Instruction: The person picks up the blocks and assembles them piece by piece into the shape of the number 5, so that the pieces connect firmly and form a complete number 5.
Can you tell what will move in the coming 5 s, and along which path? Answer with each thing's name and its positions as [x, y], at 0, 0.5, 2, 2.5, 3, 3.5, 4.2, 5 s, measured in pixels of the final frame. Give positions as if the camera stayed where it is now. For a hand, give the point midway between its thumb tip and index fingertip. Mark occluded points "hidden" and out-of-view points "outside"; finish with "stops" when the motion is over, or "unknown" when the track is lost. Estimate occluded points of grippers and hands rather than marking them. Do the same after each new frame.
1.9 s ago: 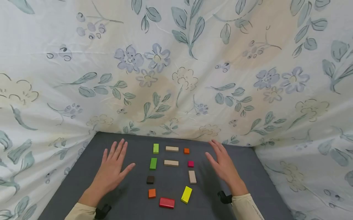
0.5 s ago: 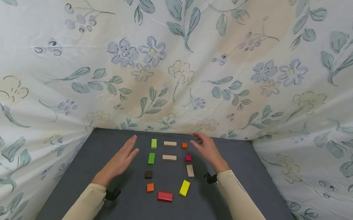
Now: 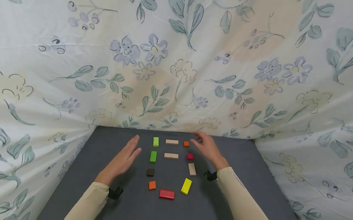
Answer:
left hand: [140, 143] [140, 143] [148, 141] [150, 140] [156, 142] [158, 144] [159, 147] [160, 148]
right hand: [193, 138] [191, 136] [186, 136] [184, 137] [180, 139] [177, 141] stops

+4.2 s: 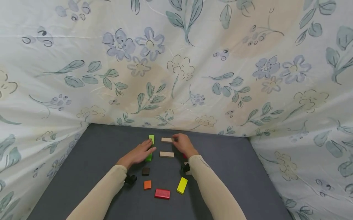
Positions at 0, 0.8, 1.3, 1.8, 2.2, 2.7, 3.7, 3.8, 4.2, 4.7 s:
right hand: [173, 140] [171, 140] [171, 140] [170, 140] [170, 139] [169, 138] [182, 138] [181, 139] [182, 142] [179, 141]

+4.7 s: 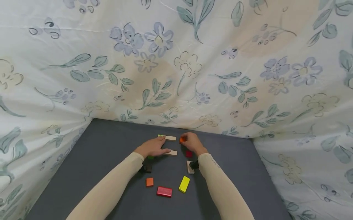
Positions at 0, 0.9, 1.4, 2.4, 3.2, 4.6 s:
left hand: [169, 145] [169, 144] [169, 145] [171, 141] [167, 141] [153, 164]
right hand: [182, 140] [179, 139] [178, 139] [178, 139] [179, 137] [166, 144]

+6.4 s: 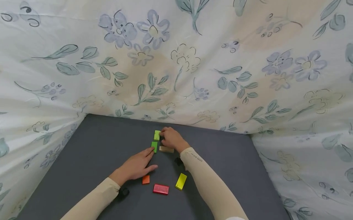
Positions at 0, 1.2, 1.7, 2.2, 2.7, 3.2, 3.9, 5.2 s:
right hand: [162, 137] [161, 137] [161, 138] [162, 136] [165, 135] [167, 150] stops

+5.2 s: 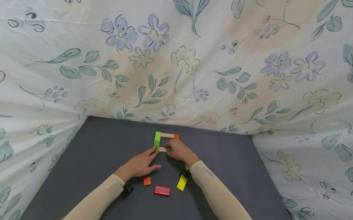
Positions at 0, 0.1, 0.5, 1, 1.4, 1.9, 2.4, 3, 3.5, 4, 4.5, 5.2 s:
magenta cube: hidden hidden hidden [187, 152] [187, 152] [187, 151] [183, 149] [178, 149] stops
right hand: [166, 152] [166, 152] [166, 148] [181, 140] [185, 148] [187, 152] [182, 151] [178, 151] [176, 152] stops

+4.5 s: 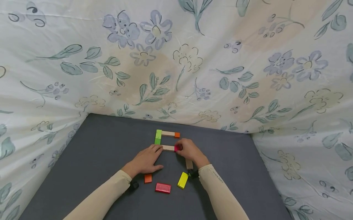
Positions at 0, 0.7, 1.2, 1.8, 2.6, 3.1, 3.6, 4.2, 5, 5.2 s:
wide natural wood block: [189, 164] [189, 164] [189, 164] [189, 163] [184, 158] [180, 157] [178, 156] stops
left hand: [164, 158] [166, 154] [174, 163] [170, 161] unknown
right hand: [176, 151] [175, 151] [184, 146] [190, 162] [185, 160] [181, 159] [178, 160] stops

